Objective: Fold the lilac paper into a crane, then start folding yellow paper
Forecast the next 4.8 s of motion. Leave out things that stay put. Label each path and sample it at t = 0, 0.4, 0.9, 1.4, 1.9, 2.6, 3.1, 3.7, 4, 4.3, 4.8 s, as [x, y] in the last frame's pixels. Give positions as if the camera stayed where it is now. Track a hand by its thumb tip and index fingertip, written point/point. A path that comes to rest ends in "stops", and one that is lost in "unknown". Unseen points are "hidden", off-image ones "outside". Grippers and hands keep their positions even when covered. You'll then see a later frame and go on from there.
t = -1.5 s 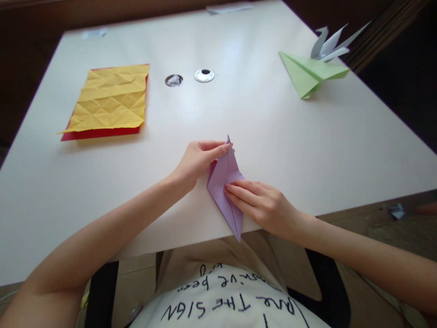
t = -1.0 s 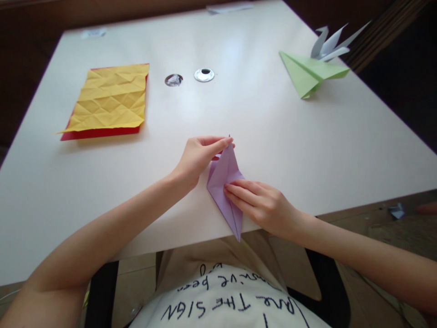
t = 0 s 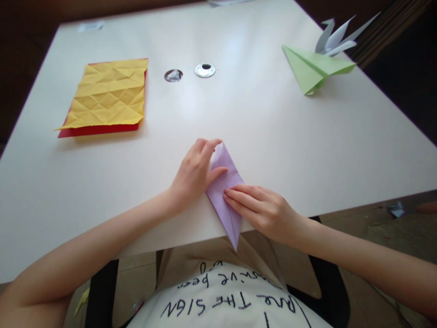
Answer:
lilac folded origami paper: [226, 190] [226, 190] [226, 190] [225, 189] [223, 194] [220, 193] [221, 194] [219, 194] [216, 189] stops
left hand: [224, 167]/[222, 149] [213, 226]/[221, 194] [213, 230]/[222, 193] [225, 233]/[221, 190] [199, 209]/[220, 193] [209, 207]/[219, 199] [208, 204]/[222, 192] [213, 202]/[218, 191] [208, 195]/[219, 186] [215, 200]/[221, 191] [217, 210]/[225, 182]
right hand: [239, 204]/[227, 200] [239, 208]/[226, 199] [244, 197]/[231, 193] [237, 211]/[224, 200] [243, 195]/[227, 190] [240, 196]/[226, 194] [239, 199]/[227, 196] [245, 206]/[231, 207] [238, 214]/[226, 210] [236, 218]/[222, 215] [236, 220]/[225, 218]

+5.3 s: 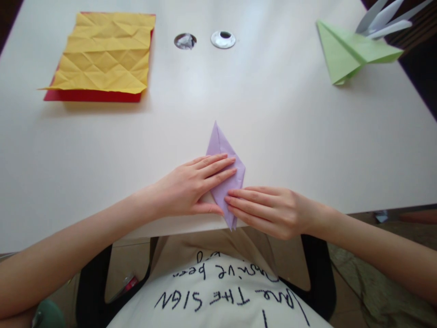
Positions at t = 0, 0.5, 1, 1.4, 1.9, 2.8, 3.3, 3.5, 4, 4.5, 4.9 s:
left hand: [225, 214]/[237, 171] [225, 205]/[235, 167] unknown
right hand: [244, 218]/[234, 212] [245, 219]/[234, 215] [248, 221]/[230, 213] [251, 228]/[233, 222] [256, 203]/[241, 191] [266, 209]/[244, 200] [256, 204]/[237, 194] [261, 215]/[239, 205] [260, 241]/[243, 233] [257, 226]/[236, 216] [255, 228]/[234, 219]

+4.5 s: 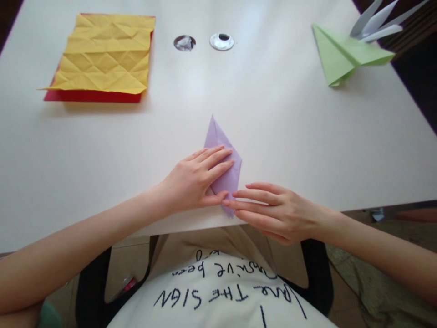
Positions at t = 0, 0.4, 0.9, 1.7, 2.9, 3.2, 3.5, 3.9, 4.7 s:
lilac folded origami paper: [223, 169] [224, 169] [224, 169] [235, 173] [253, 173] [250, 173] stops
left hand: [226, 192]/[234, 163] [225, 192]/[235, 164] [224, 191]/[234, 163] [217, 191]/[228, 173] [194, 200]/[204, 190] [187, 200]/[202, 189] [187, 201]/[202, 190] [189, 196]/[199, 185] [199, 203]/[210, 189]
right hand: [256, 223]/[235, 214] [253, 225]/[233, 218] [263, 243]/[242, 236] [252, 198]/[247, 194] [228, 193]/[218, 187] [230, 194]/[217, 190] [230, 194]/[216, 190] [230, 194]/[214, 189] [242, 199]/[223, 183]

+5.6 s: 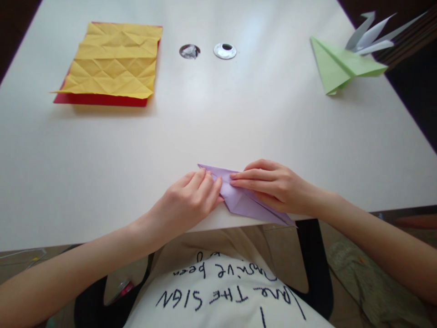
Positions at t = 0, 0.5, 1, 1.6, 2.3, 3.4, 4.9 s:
lilac folded origami paper: [240, 192] [240, 193] [240, 192] [240, 193] [239, 193] [231, 198] [226, 178]
left hand: [220, 196]/[219, 180] [222, 197]/[229, 186] [224, 199]/[231, 188] [228, 214]/[236, 201] [231, 235]/[238, 204] [221, 203]/[226, 181] [218, 212]/[224, 177]
right hand: [251, 191]/[232, 186] [250, 191]/[233, 186] [250, 191]/[235, 186] [250, 192]/[234, 187] [250, 192]/[234, 187] [249, 201]/[236, 189] [245, 198]/[237, 184]

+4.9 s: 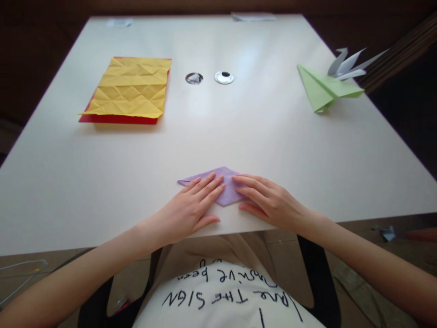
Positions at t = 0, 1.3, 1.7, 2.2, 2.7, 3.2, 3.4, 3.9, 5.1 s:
lilac folded origami paper: [226, 186] [222, 192] [222, 192] [222, 192] [223, 191] [222, 192] [222, 191] [217, 200] [219, 199]
left hand: [219, 218]/[225, 185] [216, 194]/[214, 199] [215, 196]/[216, 195] [215, 199]/[223, 193] [210, 214]/[221, 201] [195, 215]/[203, 202] [202, 211]/[202, 192] [215, 199]/[226, 187] [208, 213]/[221, 204]
right hand: [244, 205]/[236, 192] [231, 195]/[235, 199] [230, 193]/[234, 197] [230, 193]/[234, 198] [246, 210]/[232, 200] [260, 212]/[246, 202] [248, 226]/[238, 214] [246, 204]/[232, 200] [224, 199]/[227, 203]

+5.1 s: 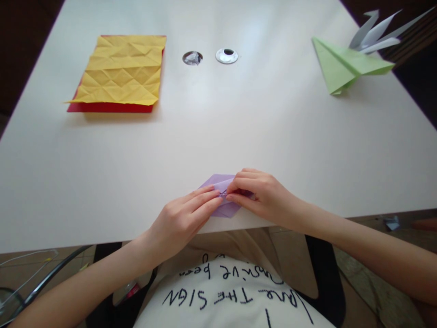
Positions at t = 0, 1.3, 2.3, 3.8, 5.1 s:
left hand: [211, 210]/[224, 200] [211, 213]/[223, 200] [210, 213]/[225, 200] [213, 222]/[222, 203] [213, 221]/[224, 200]

